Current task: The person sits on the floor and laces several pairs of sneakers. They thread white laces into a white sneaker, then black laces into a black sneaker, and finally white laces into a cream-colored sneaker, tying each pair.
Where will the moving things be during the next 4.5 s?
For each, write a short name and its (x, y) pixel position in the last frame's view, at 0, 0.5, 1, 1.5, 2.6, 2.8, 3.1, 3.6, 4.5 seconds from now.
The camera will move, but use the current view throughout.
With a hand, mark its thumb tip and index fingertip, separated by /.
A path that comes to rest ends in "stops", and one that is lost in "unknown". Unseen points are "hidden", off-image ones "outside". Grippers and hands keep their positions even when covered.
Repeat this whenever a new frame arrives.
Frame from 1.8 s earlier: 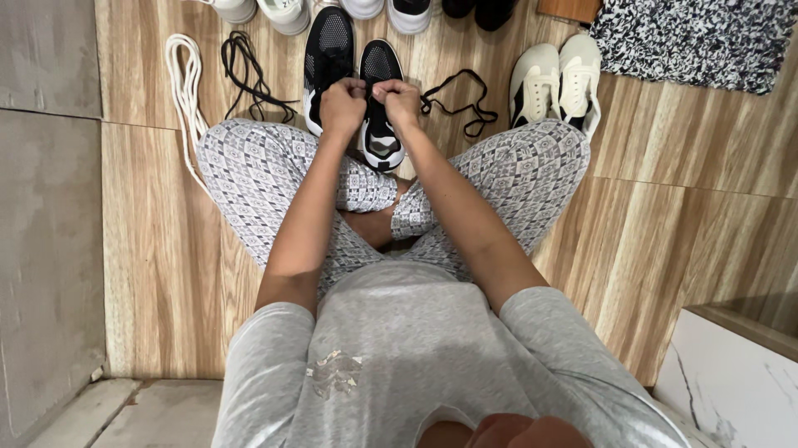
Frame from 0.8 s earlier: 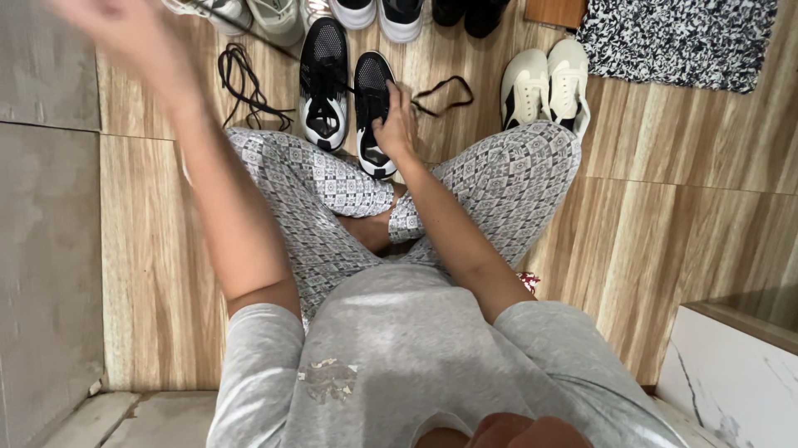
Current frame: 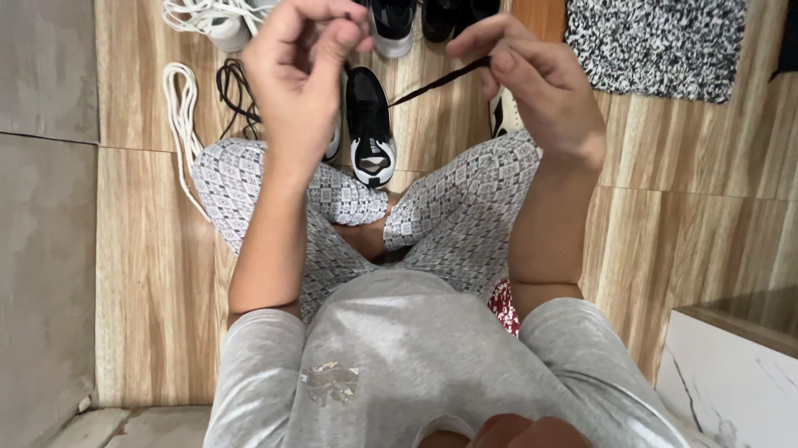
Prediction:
black shoelace: (418, 92) (425, 87) (424, 77) (402, 69) (410, 86) (411, 88) (408, 84) (411, 84) (348, 117)
left hand: (353, 18)/(355, 17) outside outside (362, 93)/(362, 74) (363, 120)/(356, 107) (357, 118)/(357, 109) (355, 116)/(358, 109) (358, 110)/(359, 109) (114, 103)/(94, 91)
right hand: (498, 58)/(480, 83) (487, 27)/outside (439, 21)/(433, 13) outside/(438, 16) unknown

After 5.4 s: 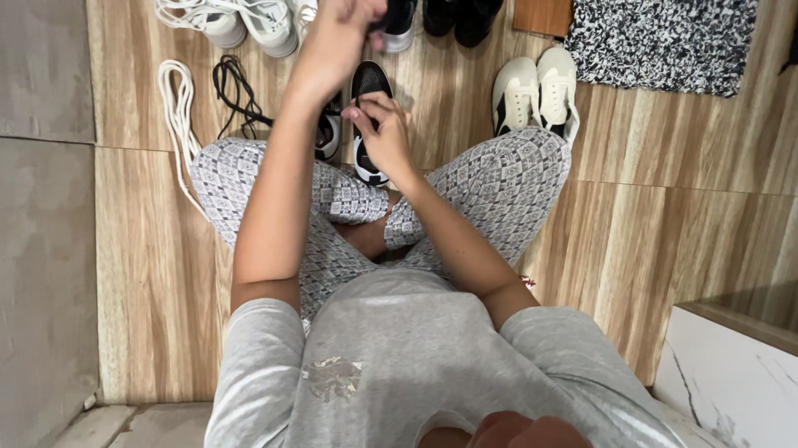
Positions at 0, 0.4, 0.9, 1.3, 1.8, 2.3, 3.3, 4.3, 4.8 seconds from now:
black and white mesh sneaker: (370, 122) (372, 140) (372, 140) (372, 140) (373, 124) stops
black shoelace: (358, 100) (347, 115) (411, 76) (420, 62) (359, 99) (375, 112) (418, 107) (366, 119) (357, 109)
left hand: (377, 0)/(384, 20) (346, 1)/(360, 16) (408, 61)/(426, 69) (430, 60)/(437, 57) (382, 35)/(385, 31) (383, 115)/(380, 114) (366, 136)/(360, 121) (364, 130)/(361, 120) (324, 93)/(332, 97)
right hand: (351, 110)/(348, 110) (370, 97)/(362, 95) (429, 55)/(422, 56) (455, 23)/(456, 23) (380, 123)/(390, 116) (393, 118)/(395, 116) (610, 25)/(595, 31) (378, 126)/(377, 124) (376, 139)/(395, 105)

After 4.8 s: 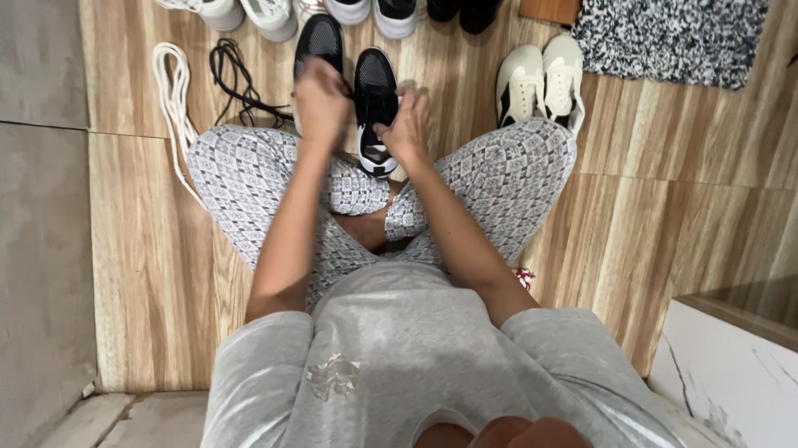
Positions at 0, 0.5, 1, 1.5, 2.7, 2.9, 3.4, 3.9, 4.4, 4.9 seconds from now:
black and white mesh sneaker: (377, 112) (378, 116) (368, 126) (378, 118) (383, 113) (383, 114) (378, 113) stops
black shoelace: (359, 96) (321, 127) (327, 110) (328, 121) (339, 116) (388, 110) (410, 111) (408, 113) (382, 105) (369, 119)
left hand: (325, 78)/(333, 81) (220, 126)/(215, 122) (285, 60)/(310, 64) (220, 27)/(245, 27) (391, 113)/(388, 114) (384, 112)/(384, 101) (359, 124)/(352, 110) (330, 114)/(322, 114) (368, 129)/(358, 117) (365, 122)/(361, 118)
right hand: (378, 127)/(399, 92) (362, 105)/(365, 90) (343, 97)/(344, 101) (377, 129)/(394, 113) (403, 112)/(399, 115) (415, 104)/(411, 114) (566, 60)/(557, 58) (601, 69)/(593, 70) (417, 102)/(411, 100) (375, 122)/(376, 120)

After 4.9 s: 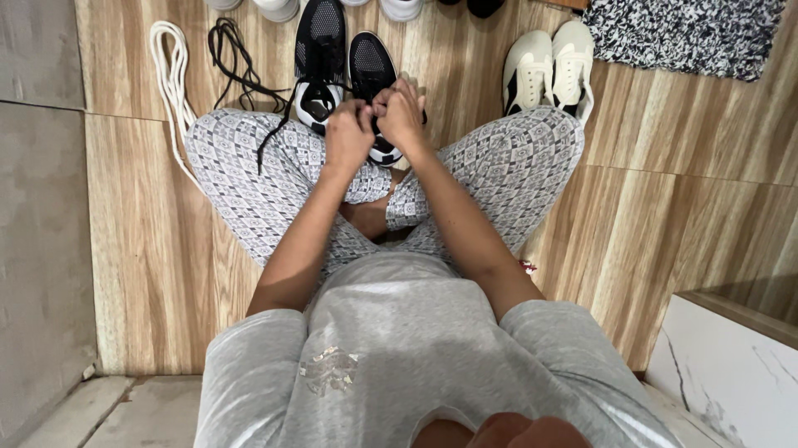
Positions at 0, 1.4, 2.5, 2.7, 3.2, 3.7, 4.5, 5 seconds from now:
black shoelace: (369, 106) (330, 141) (378, 98) (380, 99) (407, 106) (394, 107) (373, 117) (359, 145)
left hand: (364, 109)/(361, 105) (304, 149)/(303, 148) (383, 105)/(380, 106) (386, 104)/(381, 106) (353, 119)/(350, 101) (376, 129)/(362, 116) (360, 117)/(359, 115) (348, 189)/(351, 198)
right hand: (375, 109)/(376, 107) (388, 131)/(400, 121) (402, 114)/(398, 111) (399, 105)/(397, 106) (553, 40)/(540, 45) (421, 102)/(412, 95) (383, 122)/(385, 116) (359, 131)/(349, 127)

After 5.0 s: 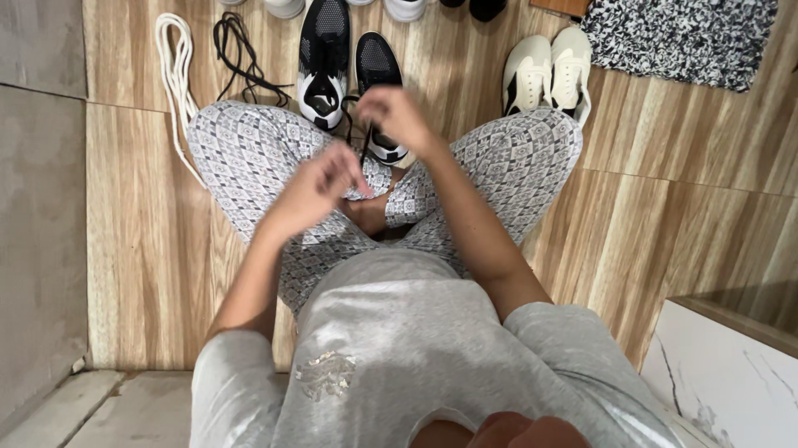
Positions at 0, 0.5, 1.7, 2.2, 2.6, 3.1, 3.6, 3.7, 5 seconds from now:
black shoelace: (364, 131) (358, 120) (380, 109) (392, 110) (400, 105) (411, 107) (414, 108) (409, 101) (392, 82)
left hand: (354, 170)/(356, 179) (302, 139)/(318, 115) (388, 109)/(387, 108) (393, 110)/(389, 109) (388, 112)/(375, 85) (360, 123)/(360, 121) (368, 88)/(382, 90) (394, 89)/(405, 72) (365, 73)/(383, 62)
right hand: (363, 120)/(354, 115) (334, 154)/(337, 155) (402, 114)/(405, 110) (407, 111)/(402, 111) (430, 93)/(430, 90) (542, 54)/(532, 57) (511, 51)/(504, 53) (467, 49)/(463, 48) (419, 67)/(417, 63)

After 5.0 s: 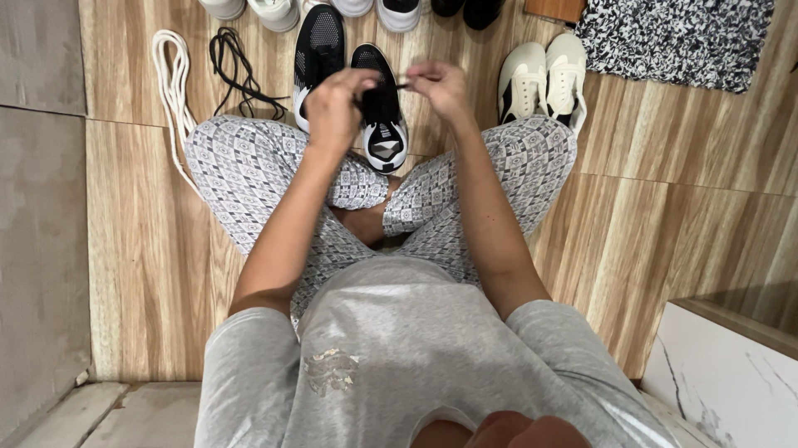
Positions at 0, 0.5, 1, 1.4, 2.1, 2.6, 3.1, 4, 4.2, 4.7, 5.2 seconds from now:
black and white mesh sneaker: (379, 108) (379, 108) (379, 108) (379, 108) (379, 108) (379, 108) (379, 108) (379, 108) (379, 108) (375, 107) (351, 83)
black shoelace: (384, 95) (379, 115) (379, 120) (386, 118) (390, 111) (383, 113) (388, 113) (371, 121) (375, 118) (349, 105) (349, 105)
left hand: (357, 87)/(373, 76) (312, 117)/(312, 89) (362, 120)/(359, 123) (360, 101)/(369, 105) (387, 103)/(385, 115) (381, 108)/(379, 111) (384, 120)/(380, 113) (366, 131)/(360, 124) (371, 137)/(365, 125) (319, 111)/(294, 79) (265, 74)/(257, 66)
right hand: (411, 78)/(408, 75) (434, 110)/(428, 93) (402, 117)/(400, 118) (411, 111)/(414, 118) (394, 104)/(388, 90) (390, 116)/(391, 112) (392, 112)/(384, 111) (381, 109)/(383, 109) (393, 99)/(395, 102) (394, 132)/(404, 113) (342, 108)/(367, 117)

